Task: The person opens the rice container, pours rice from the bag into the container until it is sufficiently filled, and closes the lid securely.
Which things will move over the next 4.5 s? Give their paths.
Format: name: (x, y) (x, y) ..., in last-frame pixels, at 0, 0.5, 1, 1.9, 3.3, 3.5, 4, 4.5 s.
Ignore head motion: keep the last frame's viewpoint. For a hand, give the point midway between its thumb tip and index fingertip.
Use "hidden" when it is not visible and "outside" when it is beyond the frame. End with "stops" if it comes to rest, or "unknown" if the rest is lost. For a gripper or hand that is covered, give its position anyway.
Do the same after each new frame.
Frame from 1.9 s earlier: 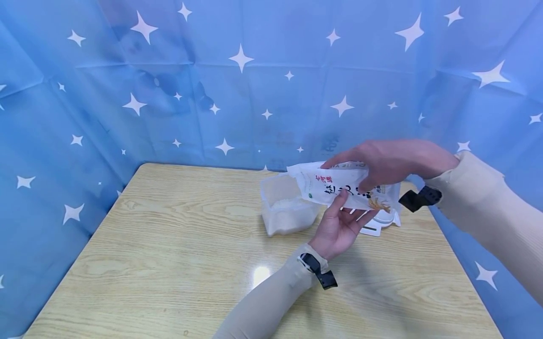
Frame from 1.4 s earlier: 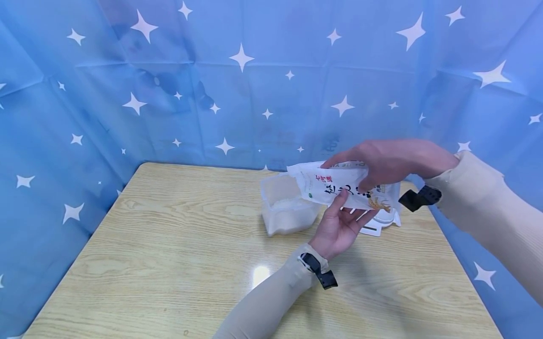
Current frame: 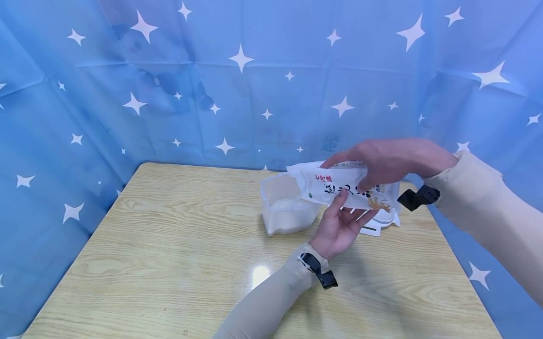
right hand: (349, 180) (349, 181) (347, 181) (343, 180) (355, 154) (360, 152) (373, 157) (375, 170)

